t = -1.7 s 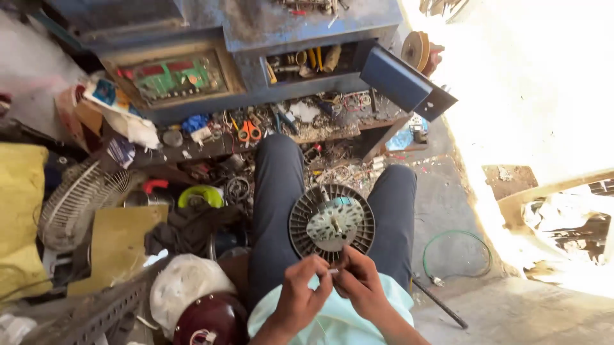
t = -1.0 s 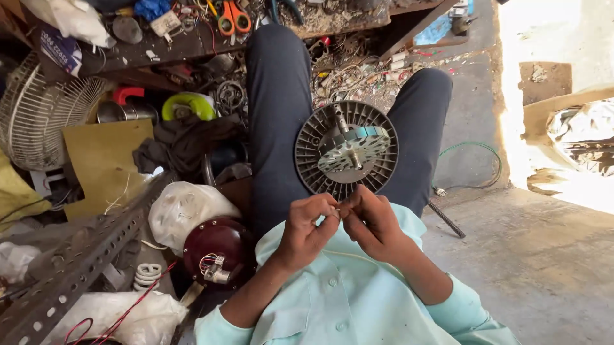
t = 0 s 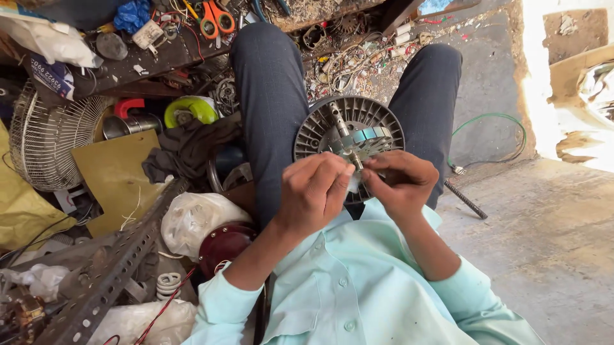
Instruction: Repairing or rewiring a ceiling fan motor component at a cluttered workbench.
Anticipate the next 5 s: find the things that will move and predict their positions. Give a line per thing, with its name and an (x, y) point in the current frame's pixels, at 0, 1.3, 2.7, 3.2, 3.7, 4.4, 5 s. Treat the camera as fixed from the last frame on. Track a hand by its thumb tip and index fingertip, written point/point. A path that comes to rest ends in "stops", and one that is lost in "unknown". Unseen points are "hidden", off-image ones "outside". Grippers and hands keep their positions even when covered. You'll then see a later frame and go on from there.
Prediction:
teal metal fan stator with shaft: (363, 145) (363, 145) (348, 147) (343, 148) (338, 159) (340, 155) (342, 150)
small white insulation paper piece: (357, 169) (346, 206) hidden hidden hidden hidden hidden
left hand: (353, 168)/(343, 173) (343, 224)/(347, 215) (325, 150)/(328, 128) (329, 151)/(324, 126) (329, 152)/(309, 125) (335, 162)/(302, 131) (298, 167)/(259, 138)
right hand: (362, 178)/(369, 167) (355, 211)/(349, 205) (348, 154)/(358, 152) (341, 161)/(352, 150) (342, 148)/(357, 128) (354, 124)/(358, 102) outside

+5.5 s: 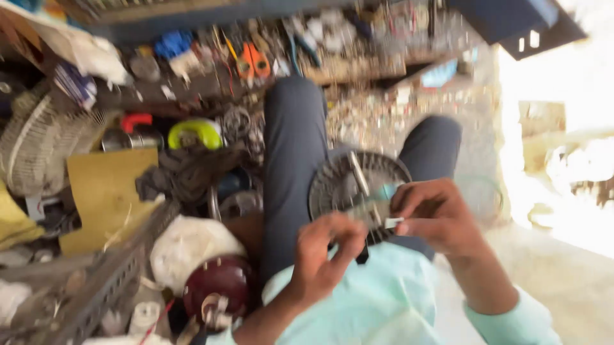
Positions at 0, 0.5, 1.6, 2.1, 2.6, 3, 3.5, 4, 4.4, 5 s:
small white insulation paper piece: (393, 223) (373, 252) (356, 277) (346, 277) (343, 287) (340, 281) hidden hidden hidden hidden
left hand: (360, 233)/(355, 227) (373, 258)/(369, 254) (350, 284)/(348, 280) (345, 283)/(341, 284) (343, 288)/(336, 295) (334, 274)/(333, 277) (375, 220)/(372, 207) (376, 200)/(380, 176) (373, 198)/(363, 165) (365, 203)/(345, 162)
right hand: (399, 228)/(405, 218) (381, 256)/(382, 251) (352, 277)/(360, 276) (351, 277)/(356, 279) (345, 280)/(351, 283) (349, 296)/(352, 287) (378, 228)/(392, 220) (375, 213)/(387, 204) (379, 198)/(404, 189) (376, 212)/(405, 190)

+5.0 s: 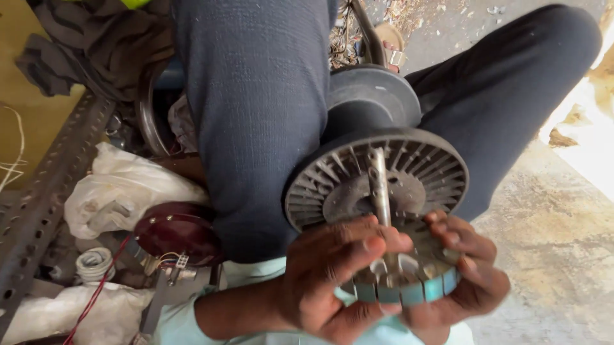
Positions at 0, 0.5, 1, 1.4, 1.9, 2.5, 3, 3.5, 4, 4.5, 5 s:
teal metal fan stator with shaft: (399, 268) (391, 278) (392, 248) (402, 248) (402, 248) (402, 248) (402, 248) (402, 248) (402, 248) (419, 251) (419, 250)
small white insulation paper piece: hidden hidden hidden (394, 288) outside outside outside outside outside (454, 317) (441, 302)
left hand: (398, 309)/(382, 238) (389, 324)/(377, 252) (372, 294)/(354, 247) outside outside outside outside outside outside outside/(448, 329) outside/(449, 297)
right hand: (407, 283)/(472, 267) (439, 336)/(456, 283) (405, 246)/(428, 246) (398, 277)/(408, 283) outside/(379, 341) outside outside outside outside (436, 299)/(463, 306) (424, 283)/(451, 292)

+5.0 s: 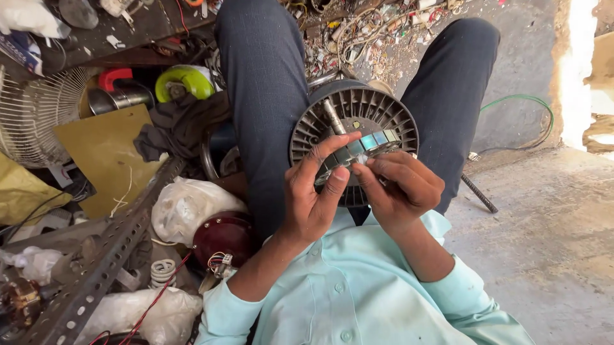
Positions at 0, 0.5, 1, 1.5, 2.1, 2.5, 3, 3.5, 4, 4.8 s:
teal metal fan stator with shaft: (357, 153) (354, 153) (353, 158) (353, 165) (356, 175) (353, 173) (354, 172) (360, 176) stops
small white insulation paper piece: hidden hidden hidden hidden hidden hidden hidden outside (371, 254) (353, 276)
left hand: (343, 168)/(347, 138) (357, 168)/(343, 135) (356, 159)/(333, 125) (353, 165)/(333, 129) (351, 177)/(327, 150) (345, 181)/(320, 147) (355, 184)/(313, 145) (279, 182)/(251, 157) (360, 267)/(353, 250) (350, 285)/(345, 284)
right hand: (356, 164)/(374, 163) (362, 164)/(368, 155) (366, 157)/(384, 133) (362, 160)/(382, 137) (359, 179)/(394, 163) (363, 177)/(377, 156) (342, 21)/(344, 7) outside (389, 252)/(391, 245) (355, 266)/(362, 267)

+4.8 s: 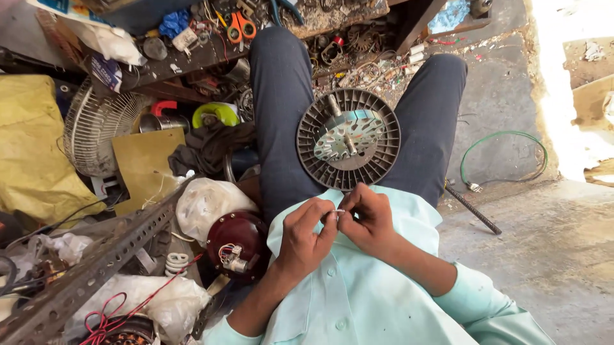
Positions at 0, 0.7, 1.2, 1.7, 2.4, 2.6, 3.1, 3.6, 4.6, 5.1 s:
teal metal fan stator with shaft: (348, 136) (348, 136) (348, 136) (350, 128) (351, 129) (351, 135) (352, 149) (358, 152) (357, 140) (348, 146)
small white insulation paper piece: (339, 212) (332, 217) (329, 202) (354, 130) hidden hidden hidden hidden hidden hidden
left hand: (335, 212)/(331, 210) (328, 216)/(322, 217) (327, 201)/(321, 205) (331, 116)/(338, 98) (347, 119)/(338, 95) (347, 119)/(328, 92) (344, 134)/(330, 102) (348, 149)/(320, 105) (340, 136)/(311, 110) (327, 149)/(300, 120)
right hand: (342, 211)/(347, 210) (339, 216)/(341, 219) (332, 210)/(329, 198) (353, 133)/(365, 131) (358, 123)/(373, 115) (360, 122)/(375, 101) (363, 131)/(372, 109) (364, 134)/(375, 118) (377, 82)/(370, 74) unknown

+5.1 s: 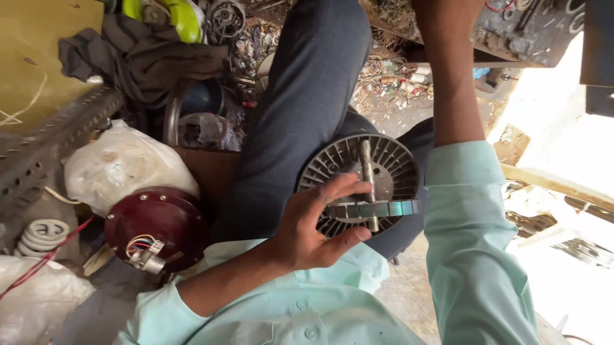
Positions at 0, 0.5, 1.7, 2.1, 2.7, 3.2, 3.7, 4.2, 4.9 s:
teal metal fan stator with shaft: (372, 208) (389, 191) (389, 191) (389, 191) (389, 191) (389, 191) (389, 191) (408, 187) (395, 211)
small white insulation paper piece: hidden hidden hidden (383, 290) (376, 303) (375, 296) (421, 239) hidden hidden
left hand: (368, 234)/(353, 175) (334, 226)/(320, 182) (385, 274)/(388, 267) (390, 310)/(385, 298) (383, 309)/(373, 311) (369, 295)/(361, 302) (434, 243)/(437, 234) (421, 197)/(435, 179) (397, 216)/(405, 176)

